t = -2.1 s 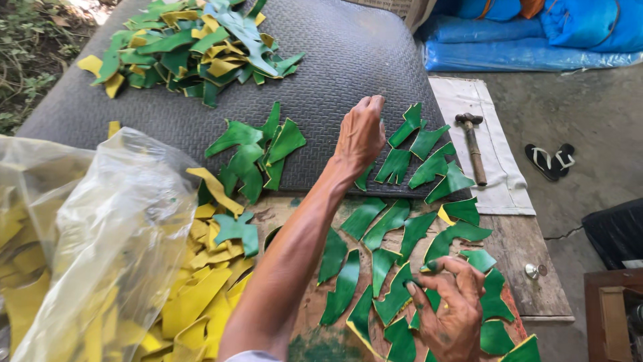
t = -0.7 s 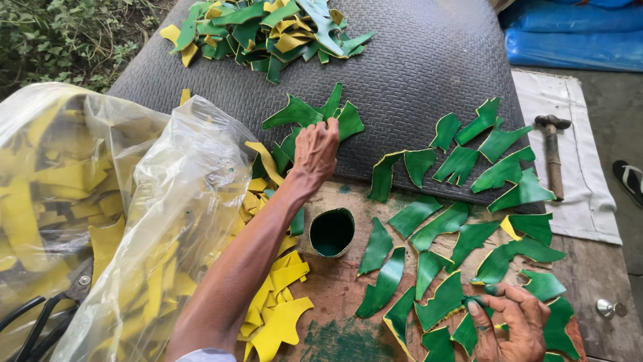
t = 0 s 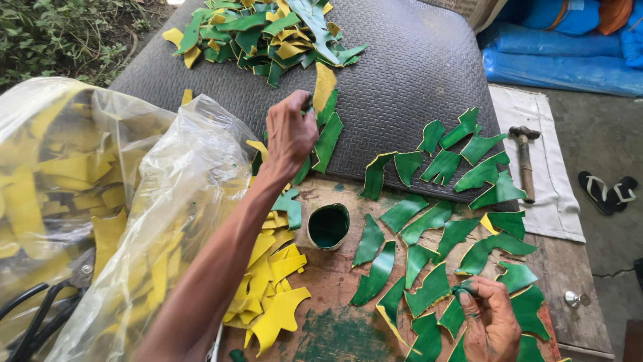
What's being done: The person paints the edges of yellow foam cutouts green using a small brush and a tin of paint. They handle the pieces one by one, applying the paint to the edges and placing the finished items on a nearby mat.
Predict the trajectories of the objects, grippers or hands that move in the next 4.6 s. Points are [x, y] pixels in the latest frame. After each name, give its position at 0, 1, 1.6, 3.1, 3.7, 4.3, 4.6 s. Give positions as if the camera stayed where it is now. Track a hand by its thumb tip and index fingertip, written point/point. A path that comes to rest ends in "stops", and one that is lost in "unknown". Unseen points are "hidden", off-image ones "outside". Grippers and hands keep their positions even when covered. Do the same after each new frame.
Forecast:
triangular green foam cutout: [323, 86] outside outside outside outside stops
small green paint dauber: [460, 290] [344, 340] [312, 232] [310, 215] outside outside outside
left hand: [309, 111]/[310, 98] outside outside outside outside outside outside
right hand: [463, 296]/[467, 290] [350, 344]/[350, 334] [318, 240]/[317, 228] [316, 222]/[318, 214] outside outside outside

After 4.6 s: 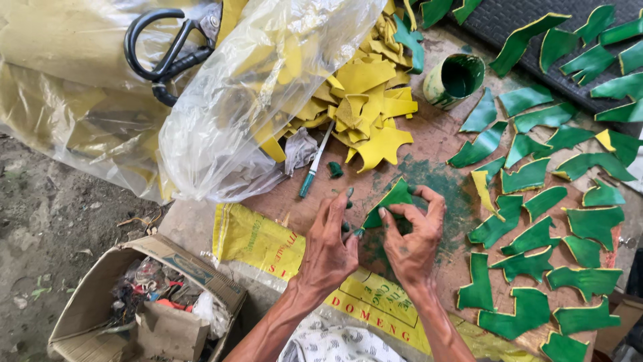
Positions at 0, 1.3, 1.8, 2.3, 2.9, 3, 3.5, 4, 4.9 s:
triangular green foam cutout: [392, 201] [397, 209] [395, 212] [397, 211] [397, 213] [397, 213] [396, 213] [396, 214] [402, 215]
small green paint dauber: [385, 208] [415, 216] [408, 206] [384, 229] [378, 228] [375, 230] [398, 213] [399, 213] [422, 221]
left hand: [352, 237]/[347, 187] [361, 236]/[360, 204] [362, 239]/[359, 219] [360, 238]/[357, 223] [358, 244]/[357, 222] [358, 243]/[358, 221] [361, 244]/[358, 219] [363, 242]/[360, 223] [363, 240]/[359, 224]
right hand: [379, 216]/[389, 211] [411, 222]/[423, 223] [399, 210]/[410, 213] [381, 233]/[389, 232] [379, 235]/[387, 231] [374, 239]/[383, 232] [394, 218]/[406, 218] [393, 218]/[405, 221] [419, 223]/[430, 222]

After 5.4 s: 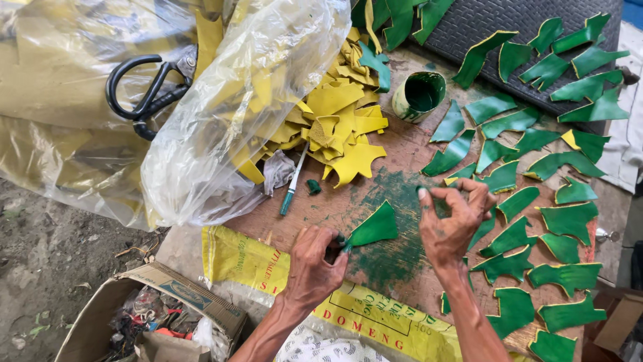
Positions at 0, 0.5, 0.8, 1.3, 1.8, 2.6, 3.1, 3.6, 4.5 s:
triangular green foam cutout: [376, 226] [423, 176] [541, 30] [525, 31] [517, 28] stops
oblong pointed green foam cutout: [432, 17] [432, 17] [432, 17] [432, 17] [448, 3] outside [412, 192] [376, 213] [383, 206]
small green paint dauber: [421, 189] [518, 187] [535, 161] [528, 155] [532, 162] [525, 166] [505, 198] [375, 236] [360, 232]
left hand: [343, 254]/[337, 240] [405, 198]/[420, 180] [543, 29]/[559, 10] [513, 22]/[525, 6] outside outside [426, 198]/[439, 153] [343, 249]/[343, 228] [339, 246]/[339, 222]
right hand: [419, 196]/[431, 195] [517, 193]/[531, 192] [533, 168]/[546, 167] [527, 161]/[539, 160] [529, 167]/[545, 165] [521, 171]/[536, 169] [506, 203]/[517, 201] [376, 240]/[382, 234] [362, 236]/[369, 231]

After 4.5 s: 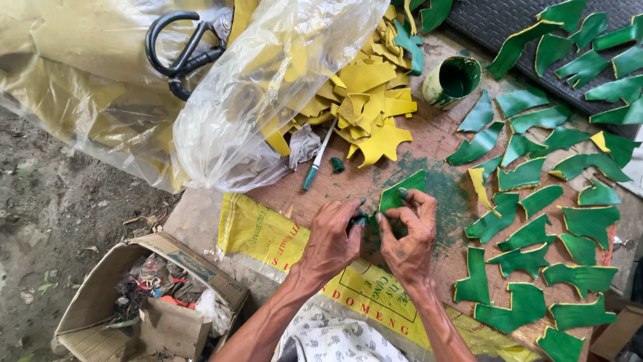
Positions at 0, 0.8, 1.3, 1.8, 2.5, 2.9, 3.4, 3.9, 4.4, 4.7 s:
oblong pointed green foam cutout: [401, 192] [395, 198] [387, 210] [387, 210] [390, 206] [388, 211] [393, 200] [395, 206] [384, 210] [393, 206]
small green paint dauber: [379, 214] [404, 208] [406, 206] [408, 193] [387, 215] [411, 183] [373, 212] [379, 230] [388, 185] [407, 204]
left hand: [356, 226]/[359, 201] [372, 235]/[373, 196] [362, 249]/[358, 216] [363, 250]/[360, 220] [364, 247]/[362, 222] [364, 249]/[361, 224] [366, 245]/[365, 222] stops
right hand: [380, 218]/[389, 213] [402, 212]/[405, 208] [405, 204]/[413, 212] [403, 191]/[414, 196] [389, 219]/[391, 215] [410, 180]/[417, 182] [379, 216]/[381, 214] [380, 233]/[385, 228] [387, 194]/[397, 192] [399, 206]/[410, 207]

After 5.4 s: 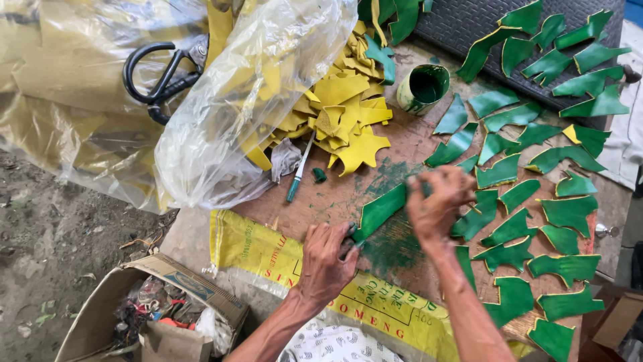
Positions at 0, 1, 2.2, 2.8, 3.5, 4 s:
oblong pointed green foam cutout: [381, 211] [384, 205] [377, 210] [384, 212] [439, 101] [498, 27]
small green paint dauber: [413, 179] [355, 233] [368, 216] [446, 181] [507, 175] [509, 182]
left hand: [355, 252]/[350, 228] [342, 243]/[345, 212] [357, 251]/[352, 216] [362, 252]/[358, 216] [450, 113]/[480, 57] [493, 41]/[497, 13]
right hand: [404, 186]/[412, 189] [361, 237]/[368, 228] [373, 215]/[384, 215] [445, 187]/[456, 188] [505, 181]/[517, 178] [508, 184]/[517, 181]

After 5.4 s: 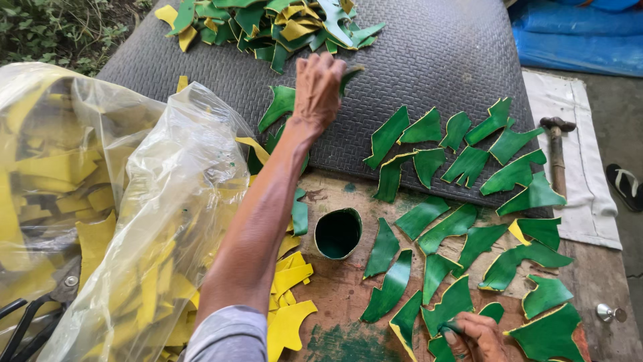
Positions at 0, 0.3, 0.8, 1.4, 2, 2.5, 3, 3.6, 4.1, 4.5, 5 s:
three-pronged green foam cutout: [349, 76] [276, 36] outside outside outside outside outside outside outside outside outside
small green paint dauber: [447, 327] [451, 331] [426, 349] [320, 245] [324, 229] [323, 226] [315, 265] outside outside outside outside
left hand: [335, 72]/[339, 66] [268, 33]/[269, 26] outside outside outside outside outside outside outside outside outside
right hand: [449, 328]/[458, 322] [452, 336]/[461, 327] [429, 359]/[434, 343] [324, 253]/[325, 246] [328, 235]/[322, 223] [325, 236]/[327, 228] [322, 279]/[326, 269] outside outside outside outside

